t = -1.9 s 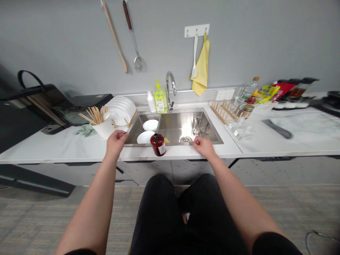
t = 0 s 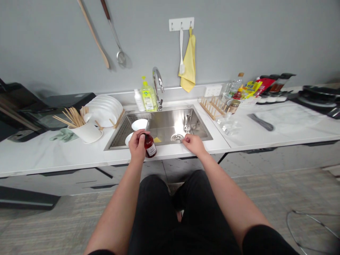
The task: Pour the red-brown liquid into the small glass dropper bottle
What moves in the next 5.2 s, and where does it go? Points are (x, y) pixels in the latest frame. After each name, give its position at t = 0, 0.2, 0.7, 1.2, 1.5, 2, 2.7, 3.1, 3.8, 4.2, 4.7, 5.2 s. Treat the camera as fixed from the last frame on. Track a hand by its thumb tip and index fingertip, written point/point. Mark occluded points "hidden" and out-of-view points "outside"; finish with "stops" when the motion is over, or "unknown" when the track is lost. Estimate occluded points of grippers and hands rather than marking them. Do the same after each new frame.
amber bottle with white label: (150, 146) (149, 146) (151, 146) (157, 150) (176, 172) (187, 192) (192, 181) (231, 134) (224, 129) (224, 129) (224, 127) (205, 157)
small black bottle cap: hidden hidden hidden hidden (169, 159) hidden hidden (240, 127) (229, 119) (228, 120) (228, 119) (212, 143)
left hand: (143, 134)/(145, 131) (141, 133)/(142, 128) (144, 135)/(142, 127) (154, 138)/(149, 134) (169, 160)/(170, 149) (184, 175)/(188, 161) (181, 168)/(172, 178) (147, 140)/(146, 147) (149, 141)/(146, 148) (147, 142)/(146, 145) (146, 143)/(146, 144) (149, 143)/(150, 144)
right hand: (183, 140)/(186, 143) (183, 140)/(186, 143) (183, 140)/(186, 143) (176, 148)/(176, 139) (168, 186)/(171, 157) (180, 204)/(177, 174) (189, 200)/(186, 169) (220, 138)/(233, 131) (214, 134)/(230, 130) (219, 161)/(227, 170) (217, 132)/(236, 123) (203, 158)/(213, 141)

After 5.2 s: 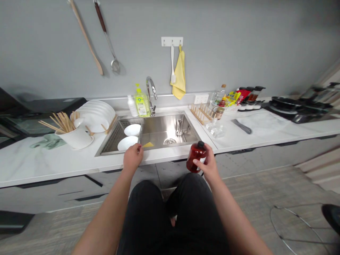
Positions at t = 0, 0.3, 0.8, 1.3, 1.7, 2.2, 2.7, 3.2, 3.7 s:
amber bottle with white label: (196, 158) (187, 182) (184, 183) (182, 182) (181, 184) (179, 187) (177, 180) (188, 150) (188, 140)
small black bottle cap: (201, 145) (192, 155) (173, 178) (171, 177) (171, 176) (169, 175) (166, 174) (122, 160) (93, 151)
left hand: (143, 148)/(144, 148) (177, 172)/(177, 171) (179, 176)/(176, 177) (174, 174)/(172, 177) (175, 173)/(173, 174) (176, 174)/(170, 180) (173, 170)/(166, 178) (131, 152)/(128, 152) (94, 149)/(88, 148)
right hand: (194, 159)/(202, 144) (186, 197)/(179, 166) (183, 190)/(176, 167) (181, 189)/(175, 167) (182, 191)/(175, 169) (181, 193)/(173, 174) (177, 188)/(171, 167) (181, 157)/(189, 140) (182, 144)/(193, 133)

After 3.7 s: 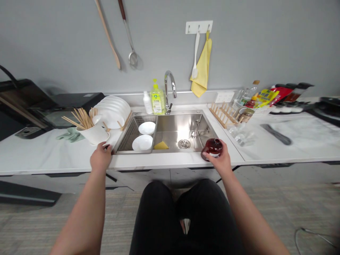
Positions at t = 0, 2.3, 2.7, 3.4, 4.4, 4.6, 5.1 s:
clear square glass bottle: (244, 140) (258, 164) (223, 211) (205, 218) (204, 225) (205, 221) (204, 220)
white pump top with tube: hidden (268, 161) (225, 202) (200, 212) (202, 219) (205, 213) (203, 215)
left hand: (110, 146)/(105, 144) (140, 181)/(137, 174) (206, 230)/(207, 206) (217, 225)/(202, 214) (208, 241)/(204, 208) (206, 230)/(201, 214) (210, 238)/(206, 212)
right hand: (204, 152)/(216, 140) (255, 175)/(260, 161) (226, 236)/(222, 195) (199, 241)/(201, 203) (200, 254)/(200, 210) (201, 248)/(201, 206) (201, 244)/(201, 206)

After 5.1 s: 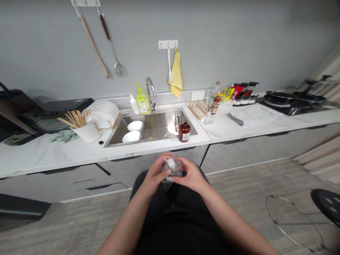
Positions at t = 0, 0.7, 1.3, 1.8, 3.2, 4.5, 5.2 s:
clear square glass bottle: (174, 170) (174, 171) (174, 170) (174, 168) (174, 165) (169, 161) (166, 155)
white pump top with tube: (171, 164) (171, 165) (169, 163) (166, 157) (162, 151) (147, 156) (92, 149)
left hand: (172, 170)/(172, 161) (170, 168)/(171, 161) (173, 168)/(172, 163) (169, 158)/(170, 156) (164, 152)/(164, 146) (145, 156)/(143, 153) (92, 148)/(88, 150)
right hand: (170, 181)/(171, 162) (170, 181)/(172, 162) (170, 181)/(170, 163) (170, 177)/(172, 161) (169, 174)/(172, 158) (166, 169)/(168, 155) (164, 163)/(166, 150)

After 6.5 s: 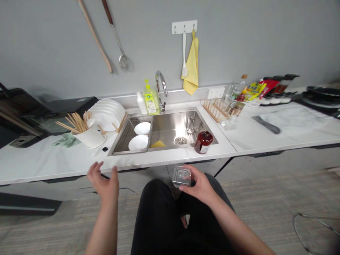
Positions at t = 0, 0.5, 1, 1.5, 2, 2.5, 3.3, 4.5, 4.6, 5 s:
amber bottle with white label: (203, 142) (203, 142) (203, 142) (204, 142) (194, 129) (178, 120) (180, 123) stops
clear square glass bottle: (182, 176) (180, 181) (179, 191) (167, 185) (156, 142) (163, 115) (166, 120) stops
left hand: (117, 167)/(104, 163) (167, 184)/(163, 167) (184, 208)/(175, 177) (170, 197)/(161, 173) (160, 151)/(153, 136) (166, 120)/(161, 112) (168, 125)/(163, 117) (168, 126)/(165, 115) stops
right hand: (180, 187)/(181, 168) (178, 195)/(179, 170) (184, 205)/(184, 173) (199, 153)/(214, 133) (189, 134)/(194, 118) (177, 123)/(178, 114) (177, 127)/(177, 117) (176, 128)/(175, 120) stops

